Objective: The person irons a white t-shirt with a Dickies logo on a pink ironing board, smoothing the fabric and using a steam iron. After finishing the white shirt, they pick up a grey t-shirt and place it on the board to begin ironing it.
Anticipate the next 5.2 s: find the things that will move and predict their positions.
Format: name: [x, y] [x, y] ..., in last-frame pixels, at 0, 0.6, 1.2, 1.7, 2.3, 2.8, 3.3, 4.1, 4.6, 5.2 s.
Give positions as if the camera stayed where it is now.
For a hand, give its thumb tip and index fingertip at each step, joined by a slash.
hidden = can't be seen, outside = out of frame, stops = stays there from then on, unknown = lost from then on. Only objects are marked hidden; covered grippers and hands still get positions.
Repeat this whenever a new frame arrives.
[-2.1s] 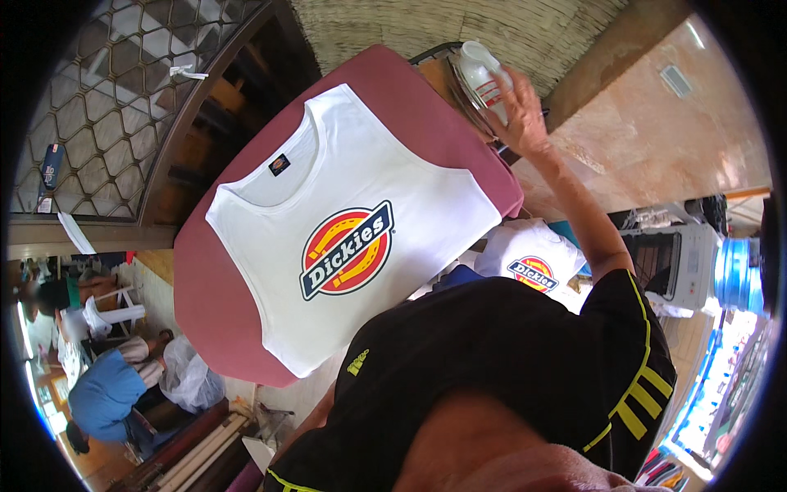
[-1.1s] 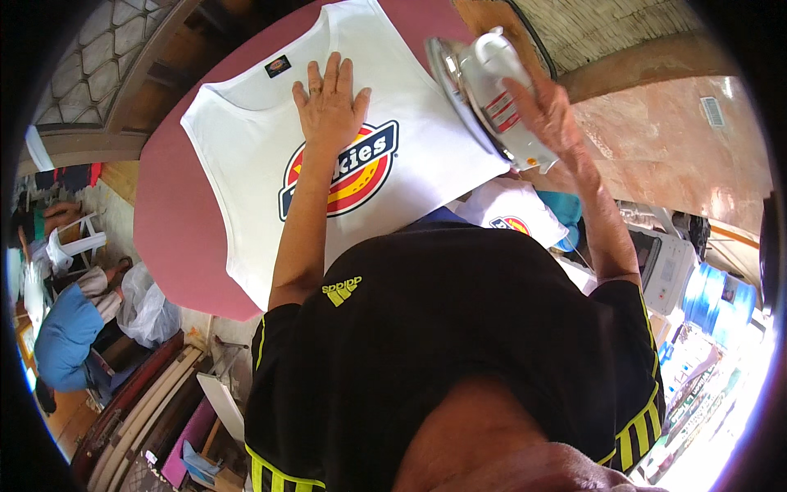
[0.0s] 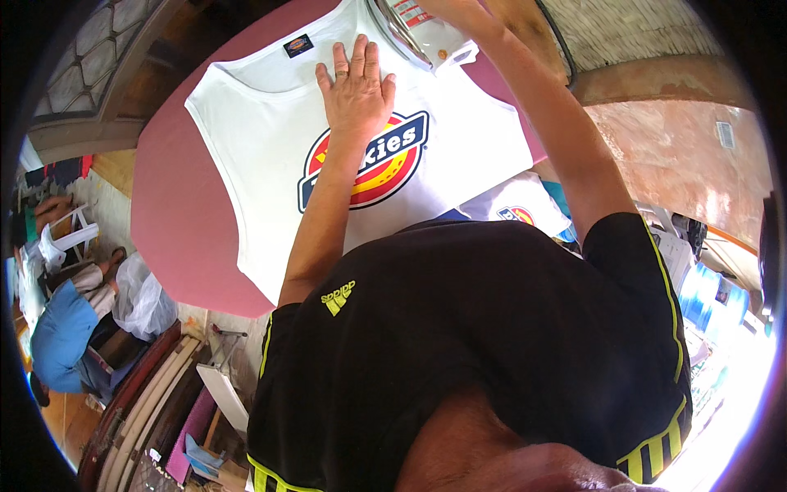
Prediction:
white steam iron: [421, 27] [437, 25] [424, 22] [405, 46] [324, 81] [317, 85] [275, 87] [257, 90] [244, 98] [243, 90]
left hand: [389, 75]/[373, 44] [395, 73]/[377, 40] [392, 80]/[361, 47] [281, 88]/[256, 70] [242, 95]/[235, 65] [223, 82]/[217, 62] [218, 65]/[217, 64] [200, 87]/[197, 87] [199, 90]/[197, 88] [195, 91]/[190, 88]
right hand: outside outside outside [390, 32]/[393, 18] [301, 81]/[312, 62] [299, 87]/[296, 69] [245, 73]/[265, 55] [207, 59]/[237, 56] [194, 68]/[229, 69] [189, 63]/[220, 65]

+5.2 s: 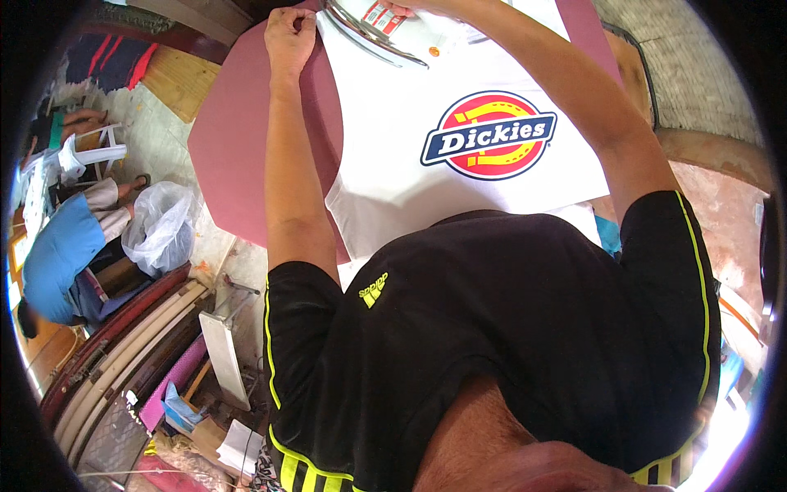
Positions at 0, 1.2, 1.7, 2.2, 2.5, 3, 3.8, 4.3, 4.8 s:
white steam iron: [386, 27] [473, 1] [415, 31] [433, 38] [403, 29] [393, 38] [364, 166] [353, 219] outside
left hand: [313, 15]/[306, 11] [317, 13]/[314, 15] [317, 17]/[317, 18] [314, 13]/[317, 13] [295, 18]/[297, 15] [317, 197]/[317, 204] [355, 252]/[339, 262] [380, 278]/[362, 281] [616, 176]/[615, 144]
right hand: outside outside outside [409, 2]/outside outside [346, 16]/[352, 9] [357, 160]/[349, 136] [338, 233]/[326, 204] outside

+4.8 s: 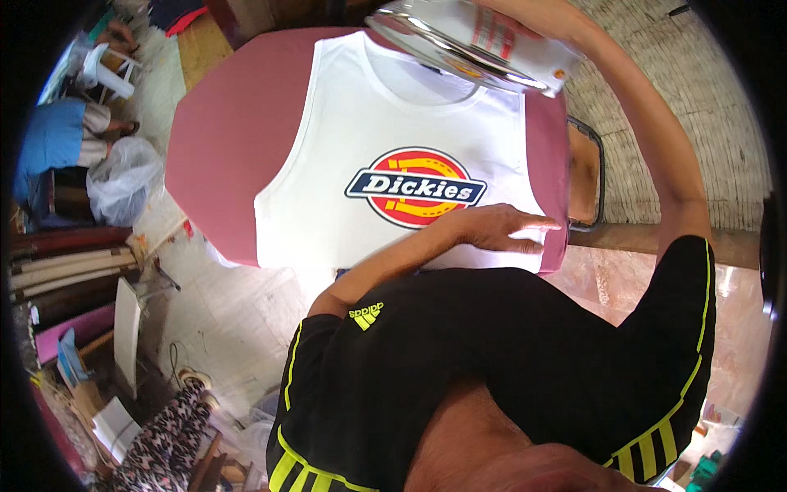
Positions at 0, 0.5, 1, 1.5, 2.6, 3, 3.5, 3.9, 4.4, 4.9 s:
white steam iron: [473, 44] [497, 94] [472, 80] [467, 74] [548, 124] [527, 135] [513, 123] [525, 112] [475, 89] [488, 91]
left hand: [537, 252]/[547, 227] [409, 112]/[391, 74] [413, 119]/[391, 77] [414, 118]/[391, 78] [406, 111]/[388, 72] [447, 114]/[438, 75] [447, 109]/[439, 74] [432, 73]/[434, 61] [574, 115]/[558, 81] [581, 119]/[562, 84]
right hand: outside/[473, 3] [494, 73]/[494, 70] [472, 64]/[469, 59] [469, 56]/[467, 57] [556, 95]/[556, 99] [535, 111]/[543, 104] [521, 93]/[530, 92] [527, 82]/[524, 82] unknown

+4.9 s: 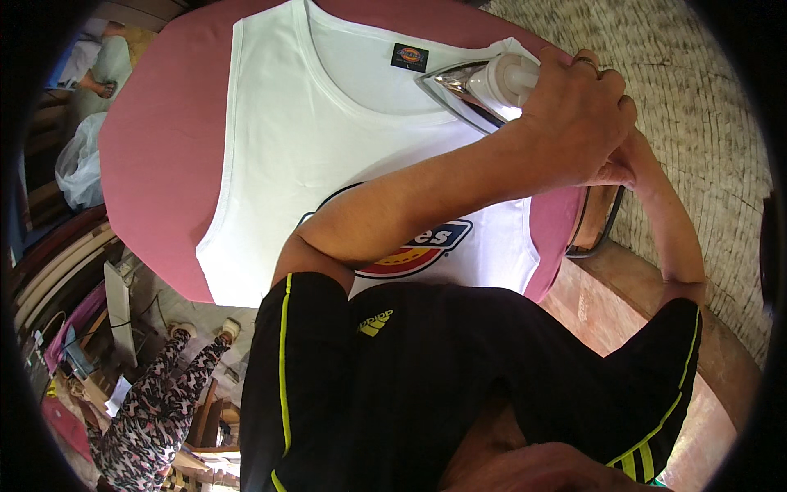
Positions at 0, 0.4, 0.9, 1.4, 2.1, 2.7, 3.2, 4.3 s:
white steam iron: [489, 89] [376, 52] [442, 91] [445, 95] [451, 98] [476, 101] [433, 85] [557, 113]
left hand: [620, 171]/[610, 111] [560, 82]/[539, 48] [530, 10]/[486, 3] [533, 10]/outside [558, 3]/outside [566, 27]/[526, 19] [528, 2]/outside [365, 23]/outside

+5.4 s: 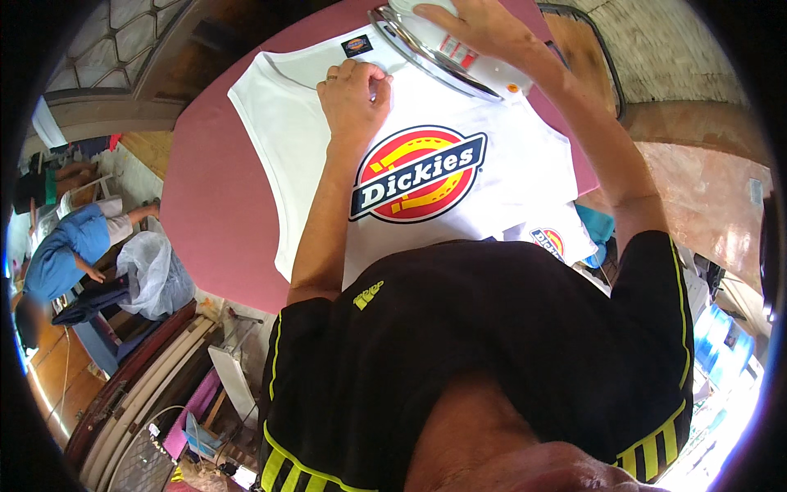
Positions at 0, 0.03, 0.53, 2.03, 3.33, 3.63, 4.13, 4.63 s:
white steam iron: [453, 54] [449, 53] [501, 43] [440, 31] [360, 42] [351, 58] [370, 52] [360, 61]
left hand: [391, 82]/[380, 81] [390, 82]/[380, 81] [431, 106]/[419, 68] [417, 116]/[371, 81] [337, 111]/[283, 113] [339, 119]/[287, 127] [341, 121]/[288, 133] [344, 117]/[294, 132]
right hand: [423, 18]/[427, 2] [419, 20]/[420, 4] [485, 4]/outside [403, 0]/outside [296, 36]/[314, 17] [297, 57]/[309, 34] [314, 47]/[324, 26] [301, 56]/[311, 33]

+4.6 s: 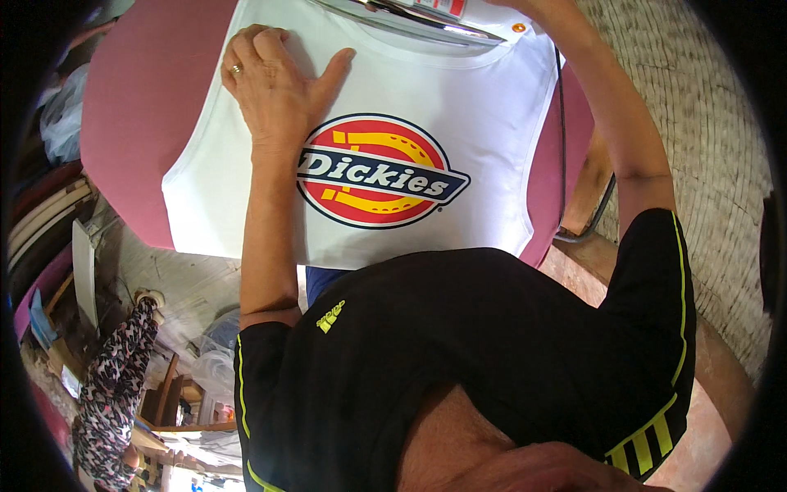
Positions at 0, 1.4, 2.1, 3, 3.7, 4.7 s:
white steam iron: [430, 16] outside [382, 43] [267, 114] [240, 131] [599, 140]
left hand: [351, 56]/[287, 34] [291, 156]/[259, 102] unknown
right hand: outside outside outside [263, 112]/[262, 57] [254, 137]/[246, 87] [614, 88]/[623, 74]

